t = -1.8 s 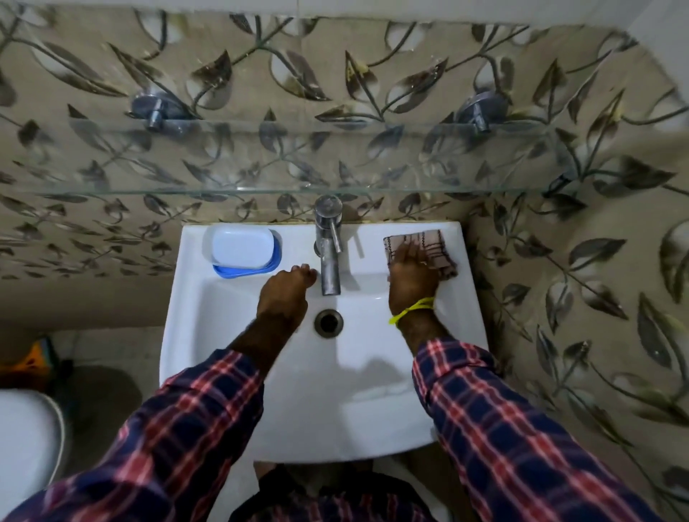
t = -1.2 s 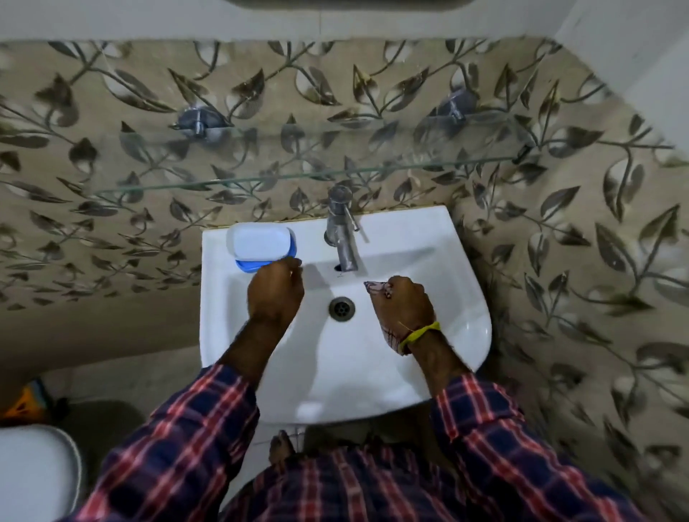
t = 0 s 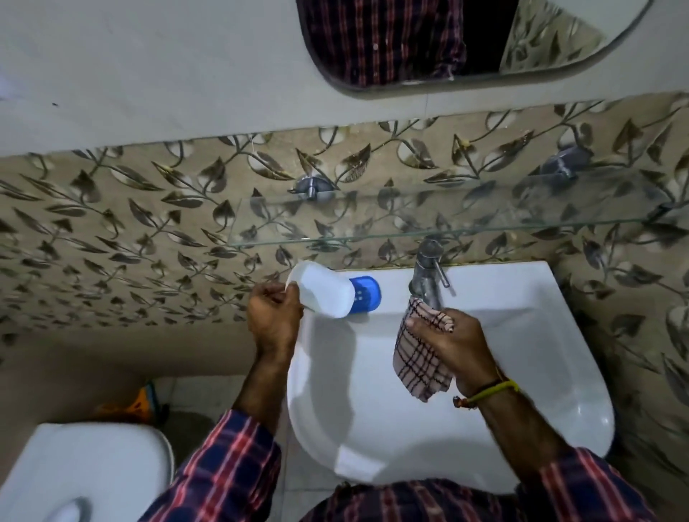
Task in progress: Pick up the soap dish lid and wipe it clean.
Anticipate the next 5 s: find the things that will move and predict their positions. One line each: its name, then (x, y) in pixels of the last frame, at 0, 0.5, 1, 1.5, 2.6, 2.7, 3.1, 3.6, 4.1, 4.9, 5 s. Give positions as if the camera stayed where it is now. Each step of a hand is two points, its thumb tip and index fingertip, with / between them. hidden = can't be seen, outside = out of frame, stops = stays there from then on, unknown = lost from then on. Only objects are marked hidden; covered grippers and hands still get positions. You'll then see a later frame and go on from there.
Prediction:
white soap dish lid with printed design: (321, 290) (379, 395) (361, 388) (377, 389) (403, 387) (398, 380) (398, 381) (402, 376) (404, 379) (395, 382) (396, 378)
pink checkered cloth: (422, 349) (420, 411) (432, 388) (409, 407) (430, 412) (429, 428) (431, 424) (430, 436) (443, 412) (432, 423) (435, 419)
left hand: (296, 284)/(289, 292) (363, 363)/(359, 379) (304, 353)/(363, 359) (364, 346)/(384, 339) (393, 345)/(420, 337) (391, 338)/(419, 333) (391, 336)/(416, 334) (399, 328)/(421, 331) (406, 346)/(428, 334) (380, 330)/(413, 351) (373, 326)/(413, 347)
right hand: (409, 323)/(416, 324) (388, 381)/(399, 395) (414, 348)/(418, 363) (382, 361)/(385, 366) (408, 372)/(397, 359) (402, 389)/(391, 382) (399, 385)/(393, 382) (398, 407)/(395, 408) (406, 364)/(401, 367) (397, 399)/(396, 395) (394, 386)/(395, 384)

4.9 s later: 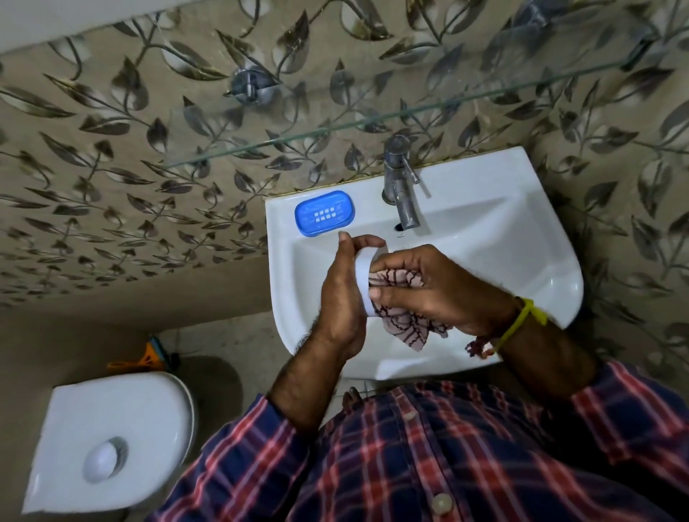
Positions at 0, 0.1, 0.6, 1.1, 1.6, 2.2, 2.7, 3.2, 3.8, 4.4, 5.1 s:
white soap dish lid with printed design: (369, 280) (370, 277) (376, 272) (371, 281) (372, 274) (383, 269) (376, 277) (384, 272) (359, 282) (364, 296) (368, 270)
pink checkered cloth: (403, 306) (405, 302) (409, 306) (402, 307) (407, 309) (420, 303) (412, 310) (416, 299) (419, 292) (376, 290) (381, 306)
left hand: (347, 231)/(383, 248) (340, 228)/(384, 245) (353, 240)/(390, 245) (342, 224)/(394, 249) (354, 235)/(378, 233) (355, 228)/(366, 205) (354, 242)/(387, 243) (376, 250)/(394, 236) (295, 244)/(366, 240) (329, 252)/(397, 259) (329, 232)/(391, 236)
right hand: (370, 293)/(370, 291) (366, 281)/(368, 280) (379, 281)/(375, 278) (370, 293)/(371, 280) (377, 282)/(370, 276) (382, 265)/(377, 273) (377, 289)/(380, 290) (384, 265)/(378, 268) (395, 274)/(401, 255) (357, 287)/(355, 288) (372, 307)/(367, 310)

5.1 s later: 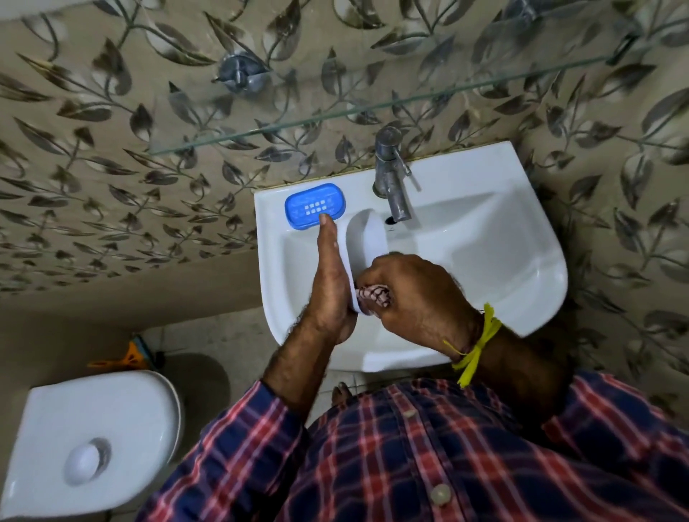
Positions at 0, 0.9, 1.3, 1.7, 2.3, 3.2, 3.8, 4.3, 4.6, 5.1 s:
white soap dish lid with printed design: (362, 259) (362, 260) (369, 265) (365, 267) (358, 273) (351, 277) (356, 288) (339, 282) (328, 278) (328, 280)
pink checkered cloth: (375, 296) (372, 259) (379, 243) (375, 251) (382, 242) (360, 253) (353, 264) (358, 290) (351, 291) (355, 279)
left hand: (323, 221)/(385, 226) (325, 223)/(392, 224) (332, 226)/(393, 226) (336, 231)/(388, 237) (341, 216)/(367, 233) (316, 233)/(348, 236) (331, 239)/(351, 244) (305, 233)/(339, 233) (297, 231)/(322, 231) (302, 237)/(319, 230)
right hand: (366, 297)/(361, 300) (362, 263)/(363, 257) (374, 238)/(372, 238) (363, 249)/(352, 247) (369, 231)/(351, 222) (353, 245)/(334, 233) (339, 263)/(335, 250) (365, 285)/(339, 273) (359, 284)/(333, 273) (354, 264)/(332, 257)

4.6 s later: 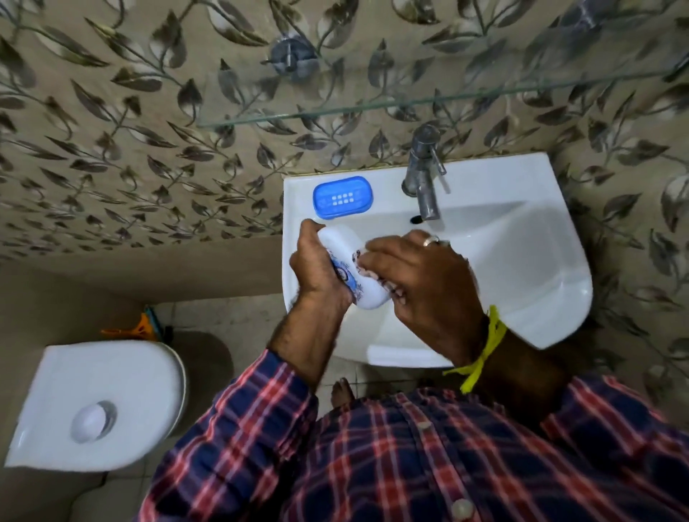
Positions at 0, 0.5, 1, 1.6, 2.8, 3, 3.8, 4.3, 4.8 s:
white soap dish lid with printed design: (353, 267) (354, 268) (341, 248) (356, 252) (365, 270) (369, 274) (366, 264) (369, 261) (354, 253)
pink checkered cloth: (380, 280) (385, 269) (399, 272) (407, 252) (418, 258) (409, 255) (414, 248) (416, 239) (417, 263)
left hand: (329, 217)/(351, 221) (335, 223)/(350, 218) (308, 210)/(333, 206) (308, 211)/(323, 206) (387, 290)/(377, 261) (394, 290)/(388, 263) (395, 277)/(381, 245) (397, 259)/(382, 228) (366, 226)/(359, 220)
right hand: (389, 273)/(363, 261) (385, 254)/(364, 245) (399, 262)/(377, 240) (381, 255)/(383, 228) (408, 251)/(383, 235) (396, 246)/(374, 231) (407, 230)/(380, 216) (398, 217)/(385, 210) (406, 252)/(388, 233)

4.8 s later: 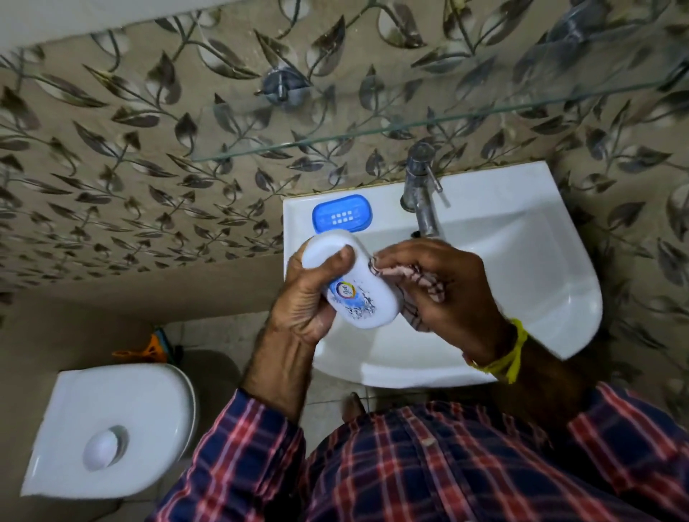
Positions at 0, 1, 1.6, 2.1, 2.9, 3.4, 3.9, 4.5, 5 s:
white soap dish lid with printed design: (351, 280) (344, 274) (366, 299) (362, 291) (370, 273) (370, 282) (379, 291) (377, 291) (363, 271)
pink checkered cloth: (415, 287) (406, 285) (415, 302) (420, 285) (426, 272) (434, 277) (403, 275) (405, 288) (398, 294)
left hand: (360, 255)/(355, 244) (339, 241)/(350, 246) (387, 322)/(358, 295) (383, 303)/(346, 287) (382, 257)/(380, 248) (374, 269)/(378, 255) (347, 248)/(380, 245) (346, 243)/(379, 239) (326, 225)/(361, 217)
right hand: (403, 276)/(384, 259) (369, 282)/(376, 256) (392, 295)/(381, 289) (392, 264)/(384, 255) (415, 244)/(408, 228) (425, 242)/(418, 229) (387, 257)/(376, 237) (390, 273)/(377, 258) (380, 286)/(370, 268)

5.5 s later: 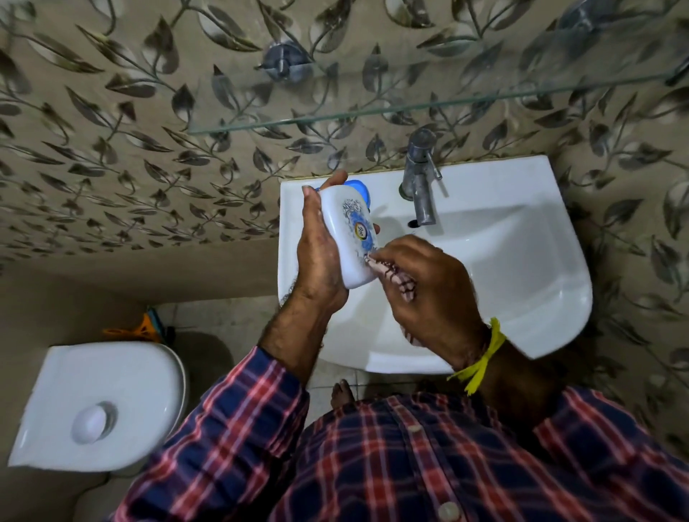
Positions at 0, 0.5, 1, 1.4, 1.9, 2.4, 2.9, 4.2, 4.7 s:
white soap dish lid with printed design: (349, 235) (359, 240) (365, 256) (369, 264) (365, 265) (350, 253) (354, 243) (370, 294) (357, 282)
pink checkered cloth: (397, 283) (399, 272) (395, 261) (391, 238) (398, 263) (398, 282) (392, 305) (440, 298) (443, 303)
left hand: (310, 187)/(349, 174) (323, 188)/(362, 178) (337, 203)/(379, 192) (346, 214)/(394, 209) (331, 215)/(382, 211) (311, 211)/(352, 198) (311, 199)/(352, 184) (385, 292)/(373, 270) (364, 272)/(350, 259)
right hand: (381, 269)/(375, 253) (389, 262)/(380, 244) (389, 250)/(377, 236) (387, 235)/(371, 215) (392, 254)/(378, 238) (389, 270)/(377, 254) (383, 289)/(372, 272) (424, 263)/(421, 255) (436, 270)/(429, 260)

